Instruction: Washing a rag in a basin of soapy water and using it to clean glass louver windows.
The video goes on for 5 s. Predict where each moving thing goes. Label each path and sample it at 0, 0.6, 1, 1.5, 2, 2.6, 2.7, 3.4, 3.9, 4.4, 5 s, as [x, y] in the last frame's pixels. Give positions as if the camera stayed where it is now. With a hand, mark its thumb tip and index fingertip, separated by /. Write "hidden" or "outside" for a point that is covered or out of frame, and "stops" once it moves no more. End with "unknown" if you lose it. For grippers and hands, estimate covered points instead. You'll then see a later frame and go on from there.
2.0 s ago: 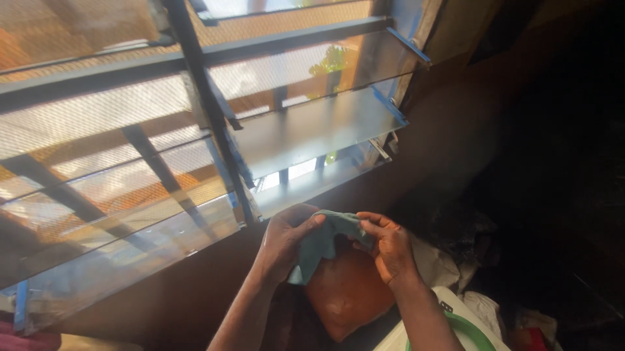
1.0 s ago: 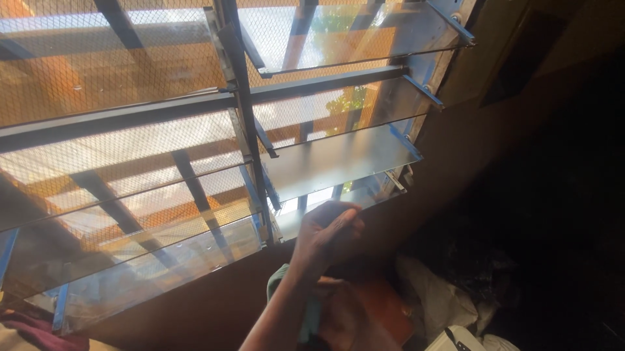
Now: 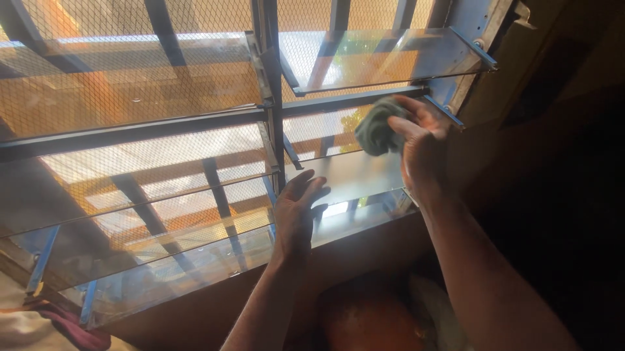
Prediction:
light blue rag: [379, 127] [316, 138] [312, 129] [332, 117] [417, 109] [352, 166] [333, 182] [394, 342] outside outside outside
left hand: [321, 183]/[315, 172] [294, 167]/[306, 162] [294, 167]/[304, 161] [291, 166]/[300, 160] [291, 166]/[301, 161] [290, 171]/[303, 168] [291, 173]/[303, 171] [395, 324]/[396, 326] outside outside outside
right hand: [395, 122]/[397, 100] [314, 144]/[313, 124] [290, 133]/[288, 111] [331, 122]/[329, 104] [415, 113]/[416, 101] [364, 164]/[358, 147] [358, 180]/[355, 162] [417, 330]/[413, 315] outside outside outside

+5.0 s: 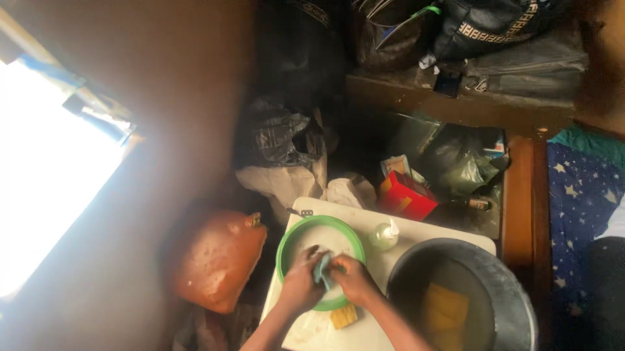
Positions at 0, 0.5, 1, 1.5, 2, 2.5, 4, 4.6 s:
light blue rag: [323, 270] [321, 282] [327, 274] [315, 279] [322, 257] [316, 262] [310, 253] [306, 268]
left hand: [325, 277]/[321, 252] [314, 297]/[320, 284] [316, 280]/[329, 256] [301, 278]/[295, 272] [292, 253]/[292, 251] [307, 264]/[303, 262] [310, 251]/[318, 252] [294, 249]/[308, 259]
right hand: [332, 272]/[330, 266] [334, 283]/[333, 281] [333, 271]/[328, 271] [330, 290]/[325, 281] [354, 243]/[353, 239] [324, 257]/[321, 256] [309, 241]/[314, 254] [315, 241]/[326, 242]

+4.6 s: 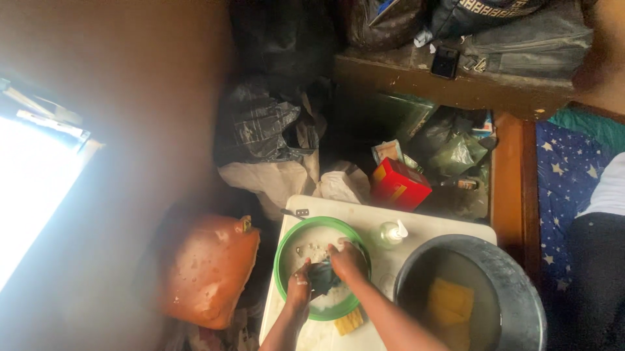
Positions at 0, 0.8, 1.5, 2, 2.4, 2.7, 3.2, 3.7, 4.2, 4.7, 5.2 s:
light blue rag: [321, 277] [317, 275] [329, 270] [328, 270] [331, 266] [331, 259] [329, 270] [332, 267] [333, 264] [346, 272] [341, 276]
left hand: [307, 260]/[323, 268] [313, 244]/[327, 251] [322, 260]/[329, 264] [311, 258]/[314, 264] [317, 248]/[337, 265] [320, 237]/[335, 250] [325, 258]/[336, 260] [321, 269]/[319, 261] [339, 269]/[335, 253] [339, 279]/[335, 272] [328, 292]/[322, 291]
right hand: [327, 246]/[337, 244] [313, 286]/[313, 284] [331, 245]/[340, 254] [338, 280]/[338, 273] [331, 274]/[328, 270] [322, 297]/[323, 300] [328, 250]/[336, 260] [340, 263]/[344, 260] [342, 264]/[338, 257] [363, 270]/[356, 262] [362, 261]/[357, 257]

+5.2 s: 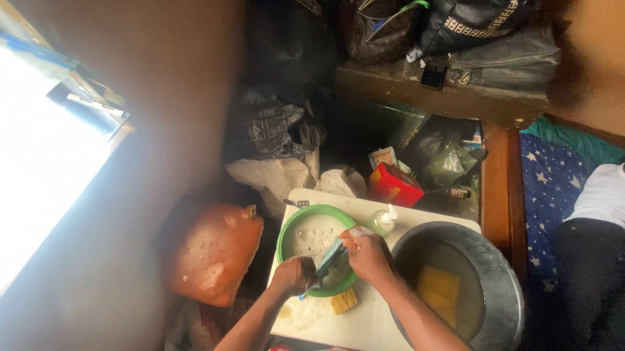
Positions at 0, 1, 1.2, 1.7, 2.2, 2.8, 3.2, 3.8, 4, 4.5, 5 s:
light blue rag: [329, 259] [336, 263] [338, 259] [332, 257] [327, 254] [324, 255] [326, 252] [340, 245] [344, 240] [325, 260] [320, 255]
left hand: [316, 277]/[311, 277] [333, 264]/[328, 257] [330, 262]/[323, 259] [321, 261]/[315, 255] [284, 265]/[279, 263] [332, 288]/[330, 280] [308, 282]/[304, 276] [333, 256]/[332, 234] [322, 250]/[323, 238] [317, 244]/[322, 241] [337, 243]/[328, 254]
right hand: [348, 243]/[344, 239] [343, 257]/[335, 243] [349, 252]/[341, 244] [344, 251]/[342, 247] [364, 244]/[360, 234] [335, 249]/[334, 240] [336, 241]/[329, 232] [358, 246]/[350, 239] [372, 242]/[365, 234] [320, 269]/[319, 256] [329, 247]/[309, 247]

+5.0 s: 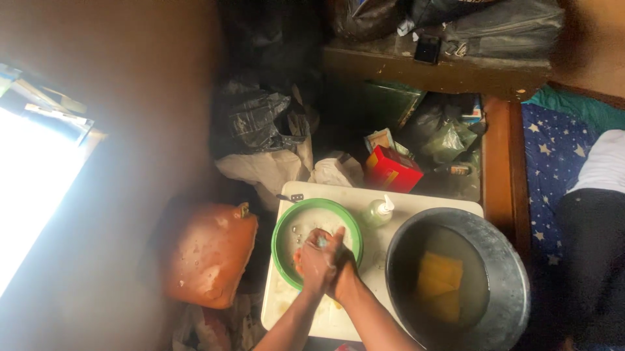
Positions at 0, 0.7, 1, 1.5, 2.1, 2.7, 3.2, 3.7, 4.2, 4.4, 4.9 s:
light blue rag: [323, 243] [331, 250] [337, 247] [330, 250] [325, 242] [327, 241] [329, 247] [322, 244] [315, 254] [320, 263] [314, 318]
left hand: [339, 230]/[331, 241] [326, 243]/[322, 237] [327, 243]/[322, 239] [327, 258]/[327, 244] [318, 236]/[331, 238] [319, 235]/[325, 234] [313, 224]/[321, 239] [306, 220]/[313, 231] [318, 254]/[312, 251] [312, 275]/[304, 276] [328, 326]/[307, 304]
right hand: [332, 234]/[312, 236] [329, 239]/[317, 240] [330, 233]/[325, 232] [330, 220]/[329, 227] [330, 229]/[323, 231] [333, 250]/[329, 245] [332, 252]/[327, 240] [325, 251]/[324, 242] [330, 251]/[327, 239] [337, 250]/[335, 241] [326, 315]/[314, 308]

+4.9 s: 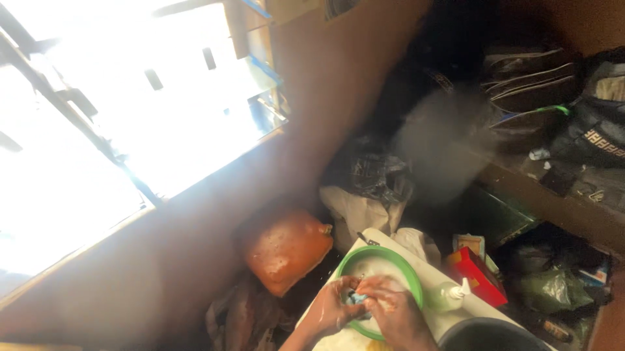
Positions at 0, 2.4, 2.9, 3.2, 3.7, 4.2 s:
light blue rag: [357, 297] hidden [277, 269] [258, 236] [237, 266] [243, 271]

